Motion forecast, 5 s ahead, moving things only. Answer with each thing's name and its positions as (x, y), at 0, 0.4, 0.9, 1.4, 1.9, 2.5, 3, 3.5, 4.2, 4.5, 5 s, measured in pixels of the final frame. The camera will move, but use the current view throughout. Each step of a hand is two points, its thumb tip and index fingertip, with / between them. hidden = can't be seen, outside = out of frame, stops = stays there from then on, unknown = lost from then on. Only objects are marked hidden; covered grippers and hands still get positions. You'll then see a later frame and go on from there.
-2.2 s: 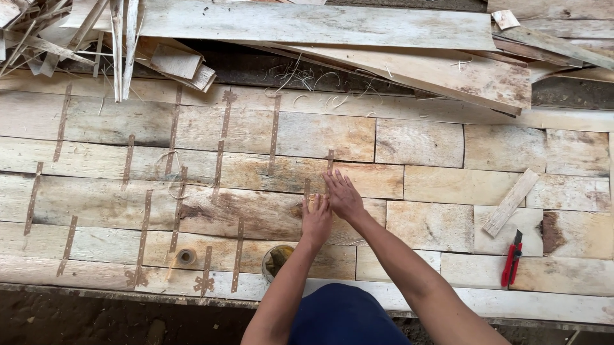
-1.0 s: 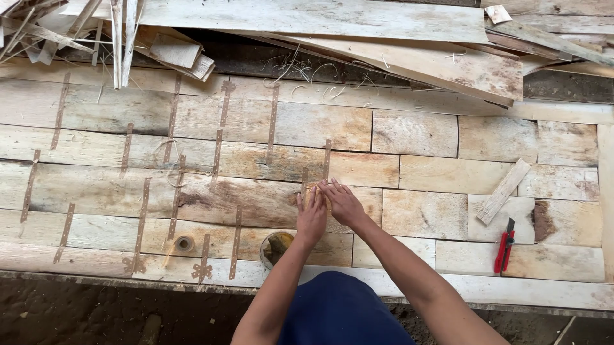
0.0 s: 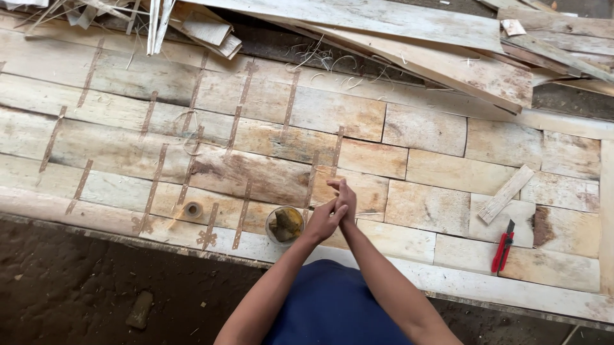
roll of brown tape: (193, 210) (193, 210) (193, 210) (193, 210) (193, 210) (193, 210) (193, 210) (192, 211) (199, 204) (221, 209) (249, 227)
clear plastic cup with sponge: (285, 224) (285, 224) (285, 224) (285, 224) (285, 224) (285, 224) (285, 224) (285, 224) (281, 227) (283, 231) (291, 238)
left hand: (347, 207)/(346, 198) (337, 229)/(339, 224) (282, 225)/(306, 245) (259, 253)/(274, 261) (261, 264)/(269, 268) (254, 264)/(260, 263) (212, 257)/(220, 255) (187, 224)/(182, 206) (202, 209)/(199, 199) (218, 203)/(224, 199) (245, 220)/(253, 219)
right hand: (344, 178)/(327, 183) (330, 198)/(317, 210) (350, 209)/(351, 205) (366, 216)/(367, 214) (365, 213)/(370, 212) (352, 210)/(353, 205) (253, 193)/(251, 186) (299, 212)/(305, 208) (291, 238)/(296, 235) (297, 241)/(298, 237) (329, 252)/(330, 247)

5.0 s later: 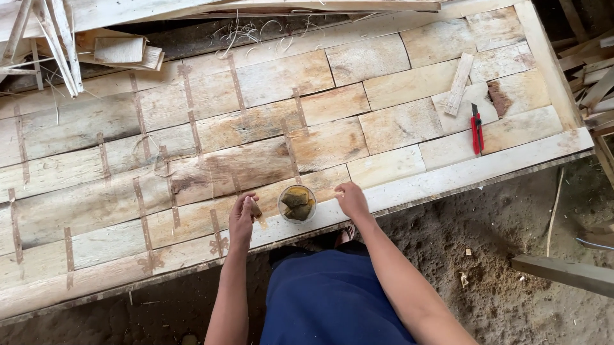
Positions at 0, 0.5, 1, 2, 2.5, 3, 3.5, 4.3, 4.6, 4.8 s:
roll of brown tape: (253, 208) (275, 220) (287, 224) (326, 219) (312, 215) (299, 213) (294, 214) (284, 221) (285, 219) (287, 213)
left hand: (247, 198)/(254, 194) (271, 210)/(278, 205) (282, 216)/(289, 211) (325, 208)/(328, 201) (310, 204)/(321, 206) (316, 218)/(299, 193) (303, 218)/(298, 202) (291, 216)/(292, 210) (288, 208)/(293, 216) (291, 205)/(297, 210)
right hand: (336, 197)/(334, 192) (347, 199)/(347, 197) (349, 199)/(350, 200) (349, 225)/(335, 200) (319, 219)/(312, 204) (301, 207)/(301, 195) (299, 208)/(300, 202) (287, 212)/(286, 210) (289, 207)/(287, 207) (292, 205)/(291, 201)

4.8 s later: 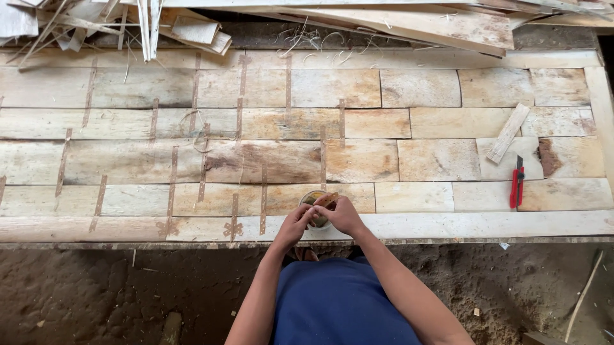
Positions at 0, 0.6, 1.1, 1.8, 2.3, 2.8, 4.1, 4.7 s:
roll of brown tape: (306, 217) (324, 208) (322, 207) (310, 219) (304, 225) (304, 224) (300, 218) (296, 213)
left hand: (313, 208)/(318, 215) (336, 203)/(335, 196) (332, 200)/(334, 200) (315, 212)/(316, 223) (313, 218)/(315, 227) (311, 217)/(313, 226) (304, 212)/(310, 217) (304, 209)/(304, 209)
right hand: (315, 208)/(314, 205) (332, 190)/(332, 187) (335, 184)/(336, 182) (323, 196)/(324, 196) (311, 212)/(310, 210) (320, 203)/(320, 202) (311, 205)/(312, 201) (301, 208)/(302, 205)

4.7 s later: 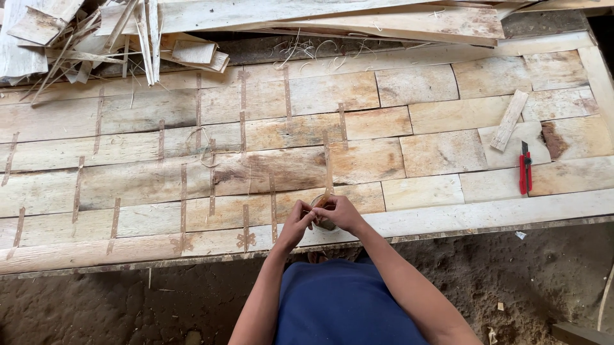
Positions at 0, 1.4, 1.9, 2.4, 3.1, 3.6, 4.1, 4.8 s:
roll of brown tape: (307, 217) (311, 199) (316, 196) (318, 201) (312, 210) (308, 219) (265, 219) (257, 226)
strip of perforated brown tape: hidden hidden hidden hidden hidden (342, 203) (348, 188) (314, 200)
left hand: (315, 211)/(314, 212) (312, 201)/(317, 198) (322, 196)/(322, 195) (321, 204)/(325, 201) (314, 208)/(316, 205) (310, 213)/(313, 210) (272, 220)/(268, 220) (314, 225)/(309, 224)
right hand: (311, 210)/(312, 208) (312, 198)/(315, 200) (318, 195)/(322, 198) (322, 202)/(320, 199) (316, 205)/(315, 202) (313, 212)/(313, 211) (327, 208)/(329, 206) (328, 214)/(329, 211)

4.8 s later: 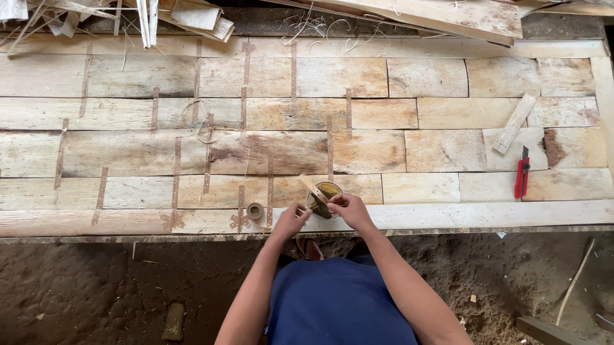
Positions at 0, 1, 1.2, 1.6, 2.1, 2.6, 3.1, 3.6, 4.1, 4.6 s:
left hand: (313, 214)/(307, 212) (325, 223)/(333, 205) (328, 226)/(336, 203) (323, 225)/(333, 200) stops
right hand: (328, 205)/(329, 202) (334, 208)/(341, 206) (336, 206)/(342, 207) (339, 210)/(336, 212) (335, 207)/(333, 212) (336, 206)/(334, 211) stops

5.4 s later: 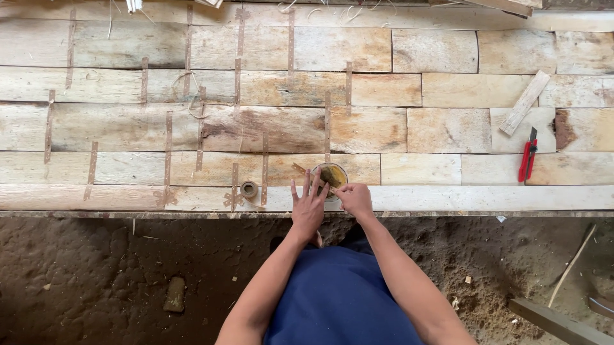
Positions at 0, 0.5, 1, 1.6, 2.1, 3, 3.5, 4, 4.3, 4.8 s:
clear plastic cup with sponge: (329, 179) (329, 179) (329, 179) (329, 179) (329, 179) (318, 172) (298, 171) stops
strip of perforated brown tape: (313, 177) (333, 189) (339, 190) (341, 191) (348, 192) (378, 173) (371, 169) (374, 170) (381, 167) (395, 174)
left hand: (314, 203)/(329, 185) (315, 201)/(330, 185) (315, 202)/(330, 185) (313, 204)/(331, 186) (315, 203)/(331, 185) (314, 191)/(311, 194) (319, 207)/(321, 194) (316, 212)/(312, 195) (323, 210)/(315, 219) (390, 172)/(398, 162)
right hand: (336, 190)/(335, 191) (345, 194)/(344, 194) (352, 195)/(353, 197) (358, 198)/(360, 200) (366, 198)/(367, 201) (384, 173)/(380, 174) (376, 171)/(372, 172) (379, 169)/(375, 172) (390, 161)/(379, 169) (406, 175)/(400, 177)

